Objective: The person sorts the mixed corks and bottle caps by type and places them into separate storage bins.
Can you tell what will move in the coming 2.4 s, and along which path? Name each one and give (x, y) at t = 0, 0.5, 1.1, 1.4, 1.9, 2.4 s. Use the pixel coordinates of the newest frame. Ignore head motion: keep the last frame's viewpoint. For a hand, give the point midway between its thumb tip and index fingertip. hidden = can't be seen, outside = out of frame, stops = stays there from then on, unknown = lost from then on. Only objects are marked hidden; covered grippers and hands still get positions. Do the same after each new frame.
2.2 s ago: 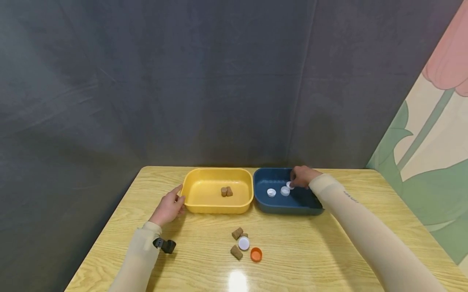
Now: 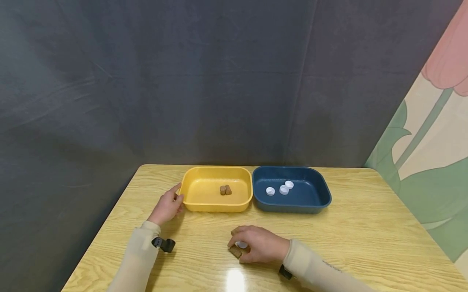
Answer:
brown cork: (235, 251) (235, 250) (235, 249) (234, 245) (233, 235) (230, 218)
right hand: (239, 254) (239, 251) (237, 248) (239, 245) (239, 236) (237, 219)

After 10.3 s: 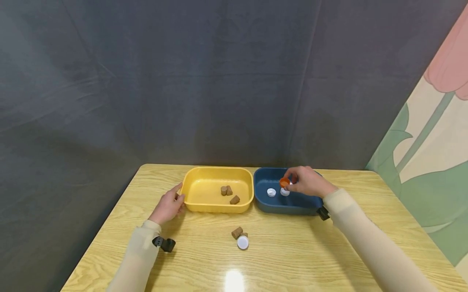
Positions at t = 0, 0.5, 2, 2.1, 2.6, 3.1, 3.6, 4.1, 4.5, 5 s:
right hand: (290, 185) (291, 182) (290, 182) (289, 181) (277, 188) (264, 220) (254, 241) (250, 240) (247, 243) (246, 250)

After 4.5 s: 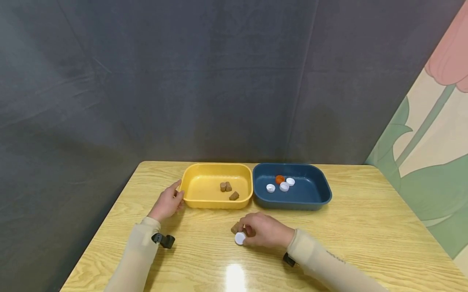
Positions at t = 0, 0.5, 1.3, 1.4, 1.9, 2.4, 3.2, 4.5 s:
brown cork: (244, 231) (244, 231) (244, 231) (244, 231) (243, 231) (244, 229) (244, 223) (227, 188)
right hand: (246, 239) (246, 246) (248, 235) (249, 235) (250, 232) (250, 231) (250, 225) (232, 189)

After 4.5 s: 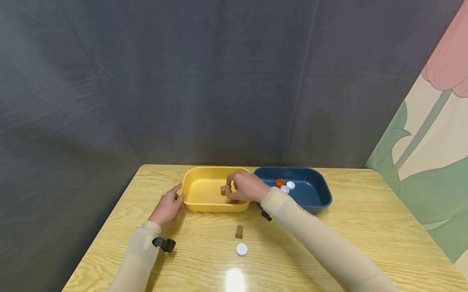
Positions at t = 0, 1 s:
brown cork: (228, 191) (218, 185)

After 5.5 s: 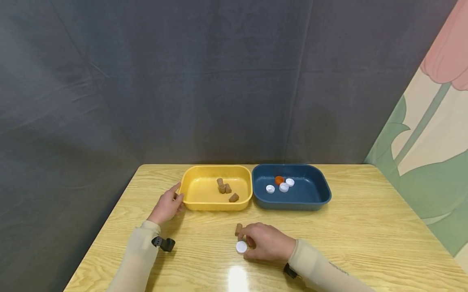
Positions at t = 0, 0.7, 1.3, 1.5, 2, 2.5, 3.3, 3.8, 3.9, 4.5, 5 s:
white bottle cap: (241, 247) (242, 248) (245, 244) (247, 240) (256, 225) (268, 207) (281, 182) (283, 178) (282, 178) (278, 182) (275, 185)
right hand: (248, 250) (249, 251) (250, 246) (252, 243) (261, 228) (272, 212) (285, 185) (287, 179) (287, 180) (284, 183) (282, 181)

